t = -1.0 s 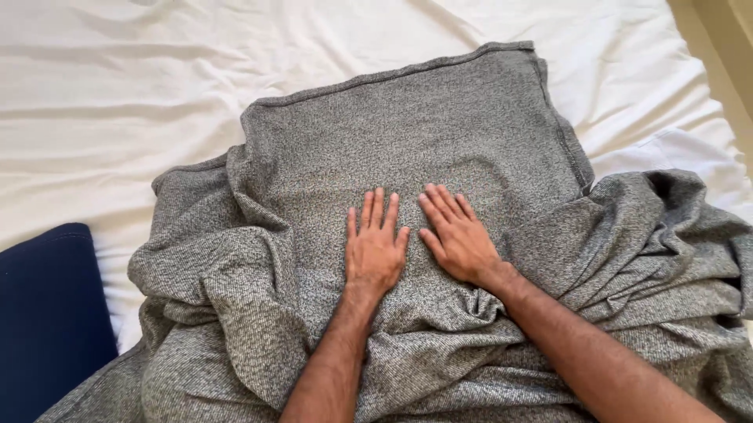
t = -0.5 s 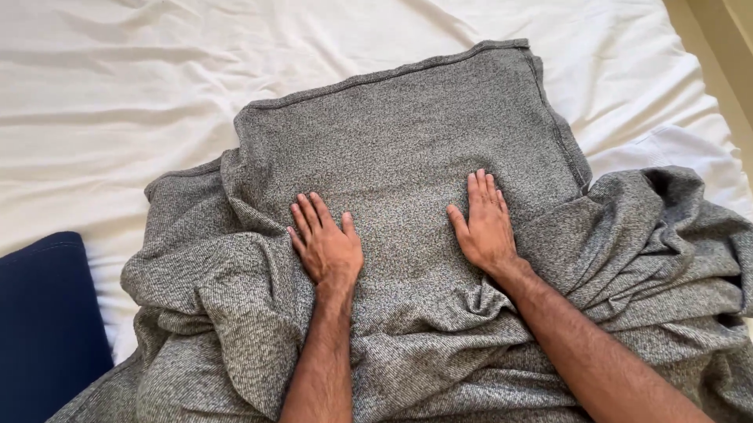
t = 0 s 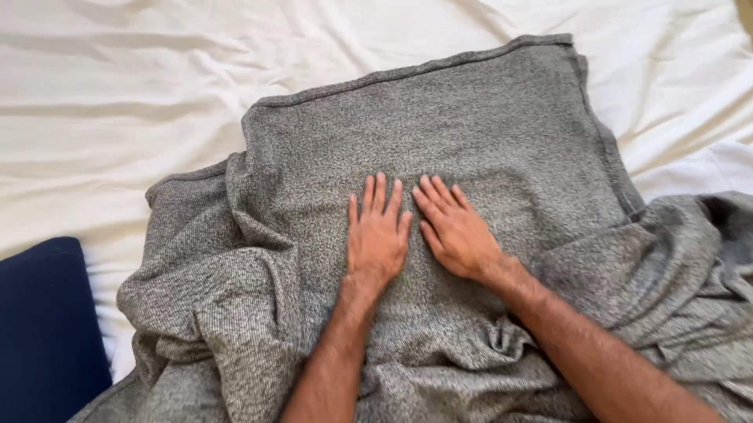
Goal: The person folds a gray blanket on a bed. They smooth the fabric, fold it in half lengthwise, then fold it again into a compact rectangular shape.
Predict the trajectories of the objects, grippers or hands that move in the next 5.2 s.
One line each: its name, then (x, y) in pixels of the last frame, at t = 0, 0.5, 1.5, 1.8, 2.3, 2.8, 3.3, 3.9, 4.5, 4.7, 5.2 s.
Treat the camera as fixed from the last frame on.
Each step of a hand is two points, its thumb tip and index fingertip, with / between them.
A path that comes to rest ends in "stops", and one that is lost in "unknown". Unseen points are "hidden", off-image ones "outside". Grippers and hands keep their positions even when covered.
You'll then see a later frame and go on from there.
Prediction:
gray woven blanket: (424, 270) (418, 268) (414, 245) (411, 254) (408, 280) (412, 288) (411, 289) (422, 290) (421, 276) (414, 273) (411, 250)
left hand: (406, 212)/(393, 181) (342, 170)/(315, 136) (338, 116)/(314, 86) (318, 134)/(287, 109) (340, 218)/(303, 192) (357, 256)/(318, 227) (355, 274)/(312, 237) (352, 267)/(309, 237) (372, 267)/(334, 231) (410, 257)/(380, 216) (420, 182)/(401, 142)
right hand: (422, 225)/(416, 190) (450, 166)/(467, 126) (422, 101)/(434, 62) (432, 109)/(454, 74) (435, 186)/(463, 145) (434, 271)/(466, 215) (447, 281)/(472, 229) (514, 224)/(559, 196) (541, 231)/(580, 192) (523, 225)/(537, 193) (521, 156)/(551, 120)

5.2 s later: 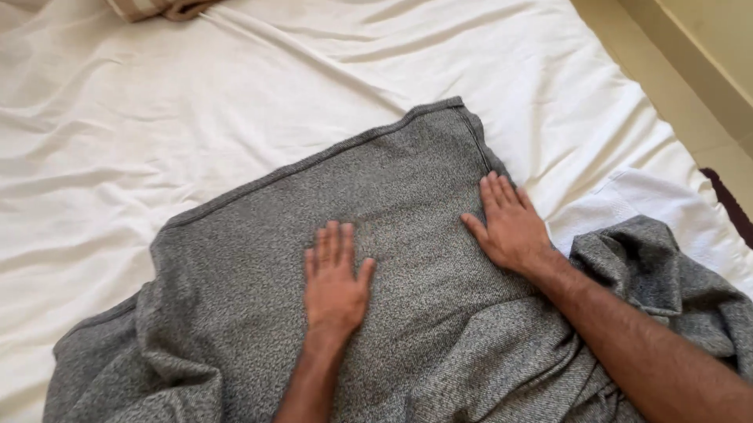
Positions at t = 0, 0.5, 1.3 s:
gray woven blanket: (376, 329) (363, 323) (358, 302)
left hand: (373, 261)/(349, 225) (409, 224)/(394, 192) (403, 154)/(388, 126)
right hand: (462, 219)/(482, 181) (424, 216)/(422, 176) (416, 149)/(417, 111)

